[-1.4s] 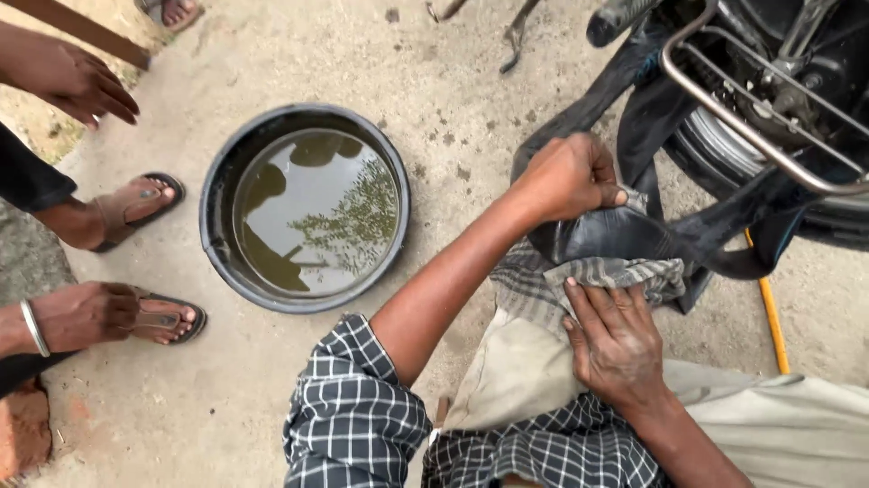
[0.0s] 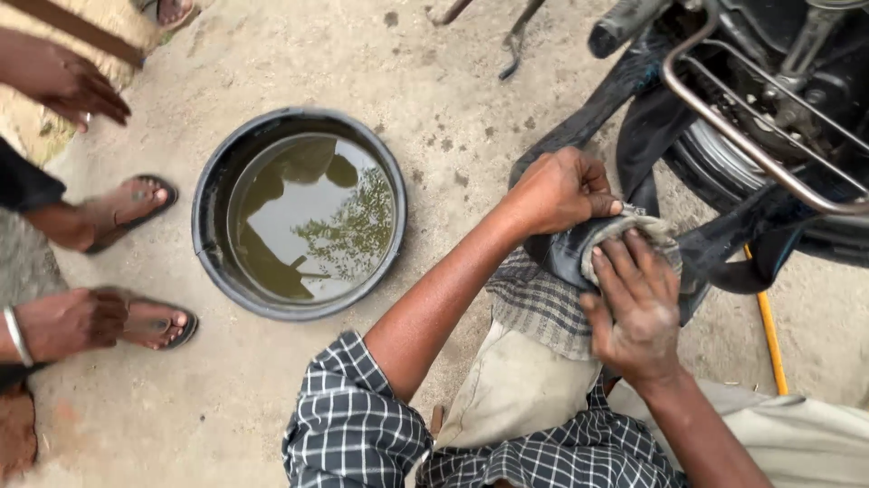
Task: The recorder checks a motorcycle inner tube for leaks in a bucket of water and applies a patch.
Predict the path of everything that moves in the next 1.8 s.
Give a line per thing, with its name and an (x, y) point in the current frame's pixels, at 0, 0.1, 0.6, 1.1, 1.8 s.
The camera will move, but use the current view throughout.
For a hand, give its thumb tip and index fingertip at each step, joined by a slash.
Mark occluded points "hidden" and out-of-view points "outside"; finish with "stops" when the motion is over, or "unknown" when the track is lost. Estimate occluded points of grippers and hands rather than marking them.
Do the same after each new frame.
grey striped cloth: (591, 282) (586, 283) (604, 298) (597, 265) (603, 292)
black rubber inner tube: (625, 210) (612, 214) (612, 230) (623, 191) (617, 226)
right hand: (589, 284)/(596, 255) (578, 299)/(592, 257) (666, 289)/(682, 276) (568, 298)/(564, 259) (663, 291)/(679, 273)

